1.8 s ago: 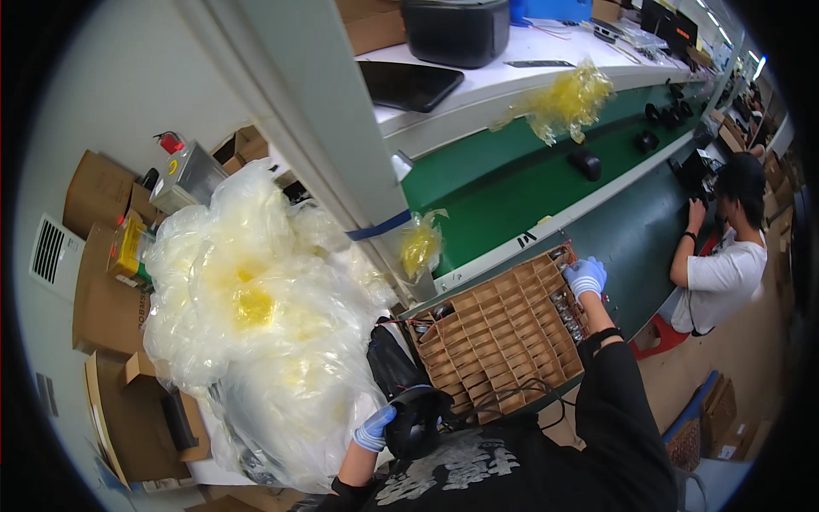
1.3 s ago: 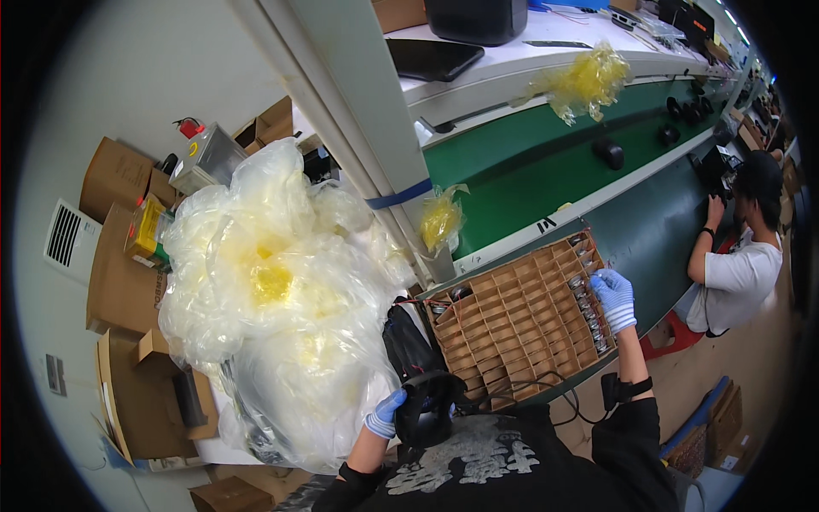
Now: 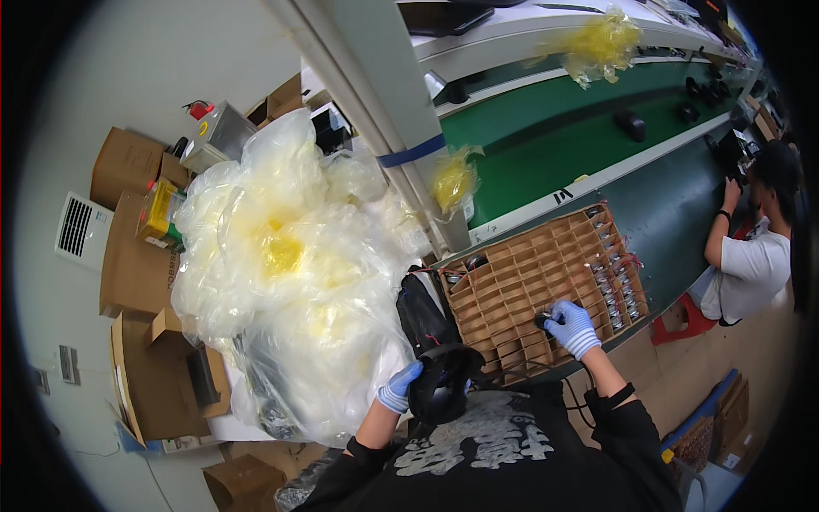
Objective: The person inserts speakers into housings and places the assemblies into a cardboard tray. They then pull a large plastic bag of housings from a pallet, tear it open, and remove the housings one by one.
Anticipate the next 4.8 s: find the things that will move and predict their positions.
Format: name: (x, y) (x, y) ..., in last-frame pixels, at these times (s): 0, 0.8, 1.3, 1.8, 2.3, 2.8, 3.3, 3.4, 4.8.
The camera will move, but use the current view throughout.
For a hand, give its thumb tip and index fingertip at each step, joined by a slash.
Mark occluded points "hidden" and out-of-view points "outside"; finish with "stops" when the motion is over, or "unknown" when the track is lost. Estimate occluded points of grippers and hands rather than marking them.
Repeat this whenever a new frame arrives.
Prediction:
black housing half with grille: (444, 383) (427, 357) (462, 367) (469, 371) (470, 369) (469, 369) (469, 367) (466, 364) hidden
small speaker with red wire: (545, 320) (492, 447) (462, 382) (455, 372) (454, 370) (453, 370) (454, 365) (452, 359) hidden
left hand: (415, 360)/(455, 355) (377, 346)/(440, 326) (417, 360)/(466, 348) (426, 359)/(465, 347) (427, 358)/(463, 344) (426, 356)/(463, 345) (428, 352)/(463, 342) (427, 349)/(465, 340) (359, 363)/(369, 363)
right hand: (547, 326)/(558, 319) (513, 448)/(480, 438) (472, 405)/(482, 381) (468, 397)/(466, 376) (467, 396)/(465, 374) (466, 392)/(461, 370) (467, 386)/(464, 362) (470, 373)/(472, 355) (536, 141)/(526, 146)

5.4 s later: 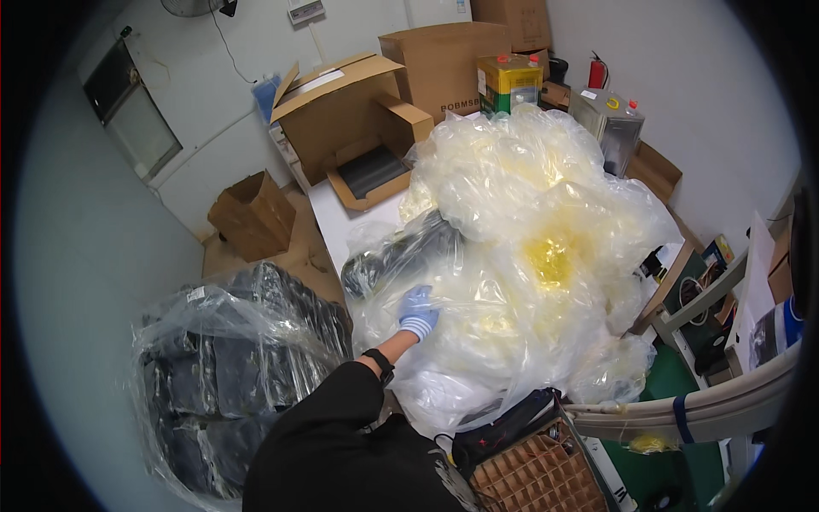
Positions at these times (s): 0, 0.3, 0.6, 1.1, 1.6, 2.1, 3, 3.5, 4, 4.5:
black housing half with grille: hidden hidden hidden (380, 310) (481, 424) (488, 464) (500, 451) (461, 487) (481, 507) (473, 450)
plain black housing half: hidden hidden hidden (386, 317) (485, 442) (490, 480) (509, 465) (500, 503) outside (627, 494)
strip of clear yellowish tape: hidden hidden hidden hidden (481, 434) (493, 476) (642, 438) hidden hidden hidden
left hand: (434, 305)/(424, 289) (399, 287)/(388, 276) (381, 278)/(369, 269) (386, 289)/(386, 281) (477, 406)/(493, 389) (498, 455)/(515, 442) (515, 435)/(529, 425) (518, 457)/(524, 466) (516, 459)/(495, 477) (503, 392)/(491, 417)
right hand: outside/(633, 510) outside outside (616, 499)/(618, 491) (464, 490)/(504, 474) (468, 488)/(481, 492) (664, 452)/(654, 435) outside/(540, 471) outside/(578, 494) (639, 506)/(635, 494)

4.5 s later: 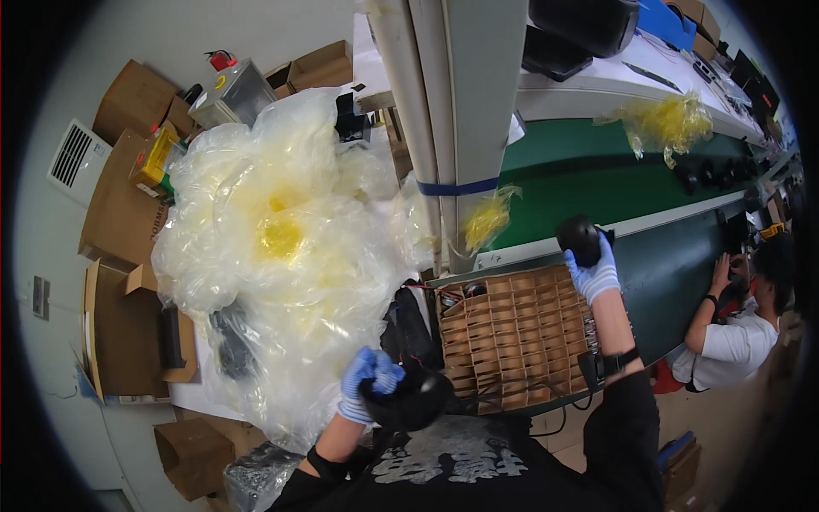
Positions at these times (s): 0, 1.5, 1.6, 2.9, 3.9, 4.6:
black housing half with grille: (407, 398) (272, 368) (280, 368) (344, 362) (418, 441) (391, 398)
plain black housing half: (582, 239) (589, 238) (589, 238) (595, 181) (638, 192) (638, 192)
strip of clear yellowish tape: hidden (505, 270) (512, 252) hidden hidden hidden
left hand: (361, 346)/(379, 370) (231, 361)/(231, 349) (234, 365)/(234, 350) (284, 342)/(301, 347) (419, 393)/(436, 376) (366, 370)/(405, 370)
right hand: (604, 232)/(588, 231) (522, 293)/(527, 295) (519, 274)/(524, 276) (584, 207)/(590, 207) (436, 434)/(422, 393) (600, 302)/(607, 306)

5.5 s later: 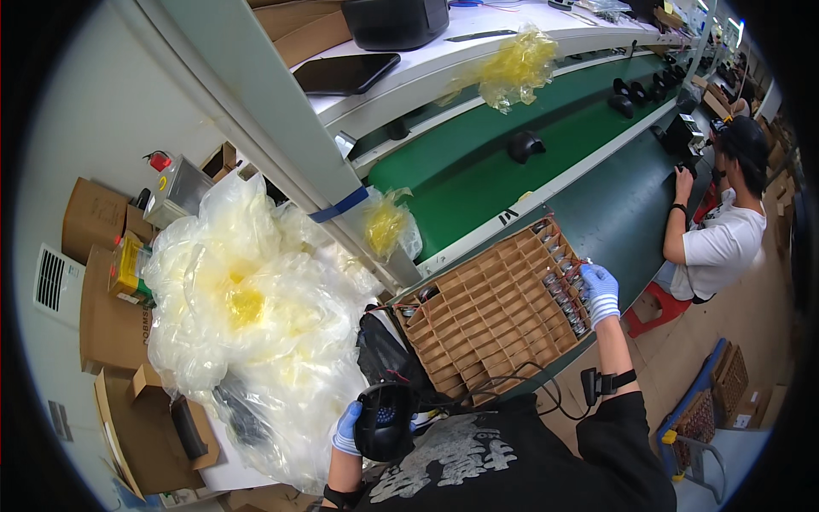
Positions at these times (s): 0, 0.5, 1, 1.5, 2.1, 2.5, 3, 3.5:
small speaker with red wire: (582, 269) (594, 274) (594, 265) (582, 266) (583, 257) (519, 308) (462, 330) (466, 328)
right hand: (581, 268)/(579, 269) (593, 276)/(597, 270) (594, 263)/(611, 252) (577, 263)/(587, 258) (571, 265)/(595, 241) (541, 281)/(550, 245) (510, 308)/(506, 288) (468, 345)/(459, 309)

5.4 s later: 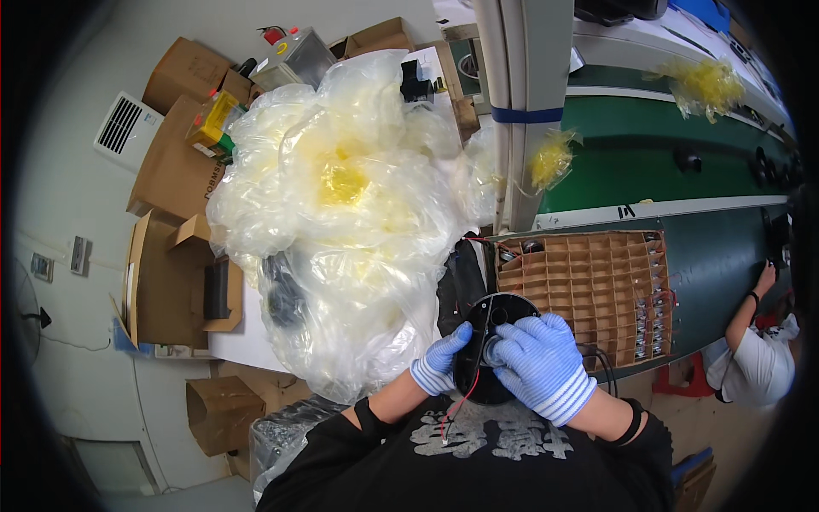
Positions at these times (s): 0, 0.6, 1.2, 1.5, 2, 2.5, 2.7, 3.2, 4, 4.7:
black housing half with grille: (495, 348) (496, 345) (514, 319) (557, 263) (630, 192) (632, 188) (642, 195) (657, 168) stops
small speaker with red wire: (495, 349) (496, 346) (510, 331) (549, 297) (635, 213) (644, 195) (648, 188) (656, 171) stops
black housing half with grille: hidden hidden hidden hidden hidden hidden hidden hidden (295, 303) (440, 308)
plain black housing half: hidden hidden hidden hidden hidden hidden hidden hidden (292, 311) (439, 329)
left hand: (464, 325)/(497, 322) (463, 322)/(496, 321) (484, 300)/(527, 304) (477, 267)/(506, 268) (332, 486)/(447, 484) (338, 450)/(437, 420) (419, 375)/(456, 342) (371, 303)/(359, 301) (297, 295)/(288, 298) (407, 317)/(407, 294)
right hand: (504, 374)/(503, 353) (504, 368)/(505, 349) (537, 294)/(532, 276) (578, 269)/(570, 259) (656, 213)/(652, 210) (655, 194)/(652, 189) (651, 199)/(649, 194) (667, 198)/(658, 196) (659, 244)/(652, 238) (510, 337)/(506, 310)

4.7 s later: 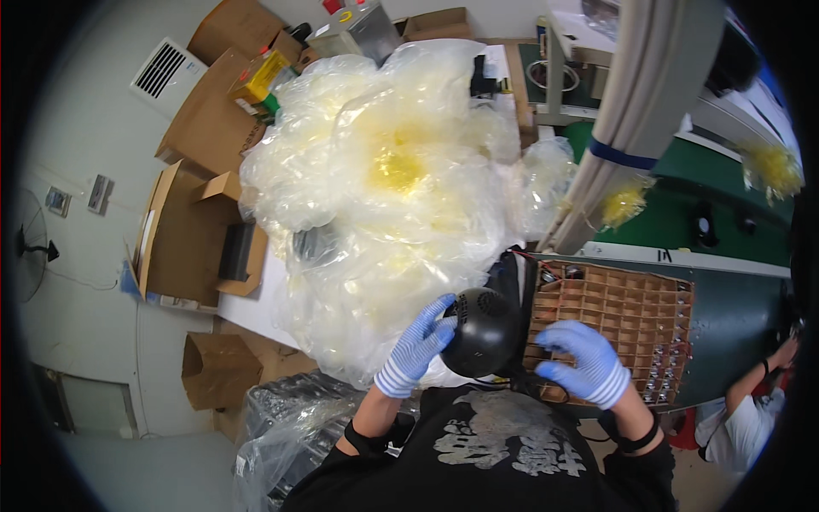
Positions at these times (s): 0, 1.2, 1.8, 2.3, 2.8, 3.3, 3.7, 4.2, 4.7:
black housing half with grille: (481, 323) (540, 311) (526, 299) (544, 354) (640, 350) (659, 293) (633, 320) (689, 335) (689, 335)
plain black housing half: (476, 343) (513, 323) (502, 321) (511, 361) (525, 401) (548, 367) (535, 352) (508, 372) (427, 318)
strip of clear yellowish tape: hidden (489, 386) (629, 216) hidden hidden hidden hidden hidden hidden
strip of clear yellowish tape: hidden hidden hidden hidden hidden hidden hidden (571, 361) (620, 242)
left hand: (448, 326)/(450, 301) (510, 302)/(493, 273) (492, 275)/(485, 259) (508, 305)/(521, 296) (494, 340)/(523, 348) (529, 317)/(534, 332) (503, 299)/(517, 316) (476, 287)/(499, 311) (371, 264)/(398, 268)
right hand: (547, 366)/(549, 339) (486, 427)/(485, 421) (635, 206)/(637, 210) (556, 376)/(565, 302) (654, 350)/(619, 296) (685, 298)/(659, 265) (648, 315)/(646, 303) (580, 371)/(584, 348) (635, 233)/(640, 229)

